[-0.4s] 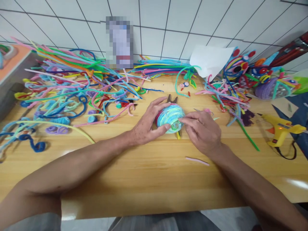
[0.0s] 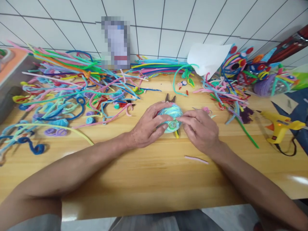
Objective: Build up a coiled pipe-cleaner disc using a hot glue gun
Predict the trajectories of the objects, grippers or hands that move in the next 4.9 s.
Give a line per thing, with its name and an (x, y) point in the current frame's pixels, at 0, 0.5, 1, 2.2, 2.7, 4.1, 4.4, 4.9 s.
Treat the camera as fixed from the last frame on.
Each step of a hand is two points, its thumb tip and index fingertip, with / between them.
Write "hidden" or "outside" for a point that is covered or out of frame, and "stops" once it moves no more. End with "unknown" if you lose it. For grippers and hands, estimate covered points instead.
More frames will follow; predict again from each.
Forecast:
right hand: (185, 121)/(175, 119) (185, 121)/(175, 119) (184, 121)/(177, 122) (185, 121)/(176, 119) (185, 121)/(177, 119) (171, 127)/(175, 115) stops

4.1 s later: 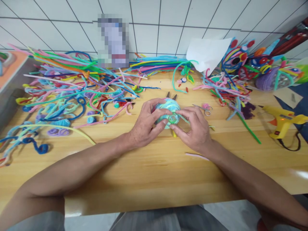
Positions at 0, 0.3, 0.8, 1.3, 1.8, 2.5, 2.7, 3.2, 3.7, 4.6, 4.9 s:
blue-green coiled pipe-cleaner disc: (168, 114) (169, 113) (168, 114) (168, 115) (166, 117) (164, 118) stops
left hand: (166, 121)/(172, 114) (164, 119)/(172, 114) (164, 119)/(170, 114) (166, 118)/(166, 110) (162, 117)/(160, 111) (161, 118)/(167, 106) (162, 119)/(168, 106) (164, 117)/(161, 107) (164, 116)/(156, 108) (166, 118)/(157, 110) (165, 118)/(162, 104)
right hand: (170, 124)/(174, 112) (170, 125)/(174, 113) (170, 125)/(173, 113) (169, 126)/(171, 116) (167, 127)/(168, 118) (167, 129)/(168, 120) (167, 129)/(167, 120) (169, 128)/(167, 119) (175, 125)/(170, 117) (178, 122)/(169, 120) (177, 123)/(170, 120)

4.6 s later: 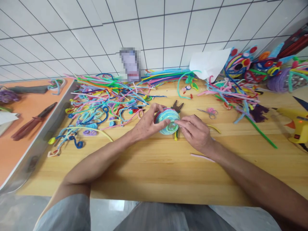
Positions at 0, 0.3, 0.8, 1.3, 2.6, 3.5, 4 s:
left hand: (170, 121)/(163, 114) (169, 121)/(167, 109) (168, 121)/(167, 110) (168, 120)/(165, 110) (169, 129)/(173, 109) (169, 123)/(167, 112) (168, 123)/(167, 112)
right hand: (181, 125)/(173, 122) (180, 125)/(173, 123) (184, 122)/(177, 121) (182, 123)/(174, 121) (183, 123)/(175, 122) (181, 127)/(172, 125) (180, 128)/(173, 129)

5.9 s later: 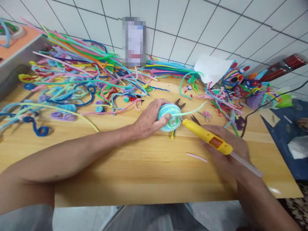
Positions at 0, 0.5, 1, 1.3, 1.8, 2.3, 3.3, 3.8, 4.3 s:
yellow hot glue gun: (208, 137) (201, 137) stops
right hand: (202, 140)/(197, 131) (196, 138)/(193, 129) (194, 139)/(191, 128) (194, 138)/(193, 130) stops

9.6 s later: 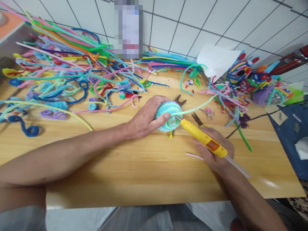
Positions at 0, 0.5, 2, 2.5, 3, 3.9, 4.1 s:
yellow hot glue gun: (205, 138) (204, 138) (223, 141) outside (281, 130) stops
right hand: (193, 140)/(195, 131) (194, 140)/(195, 131) (198, 140)/(200, 132) (288, 121)/(285, 129) unknown

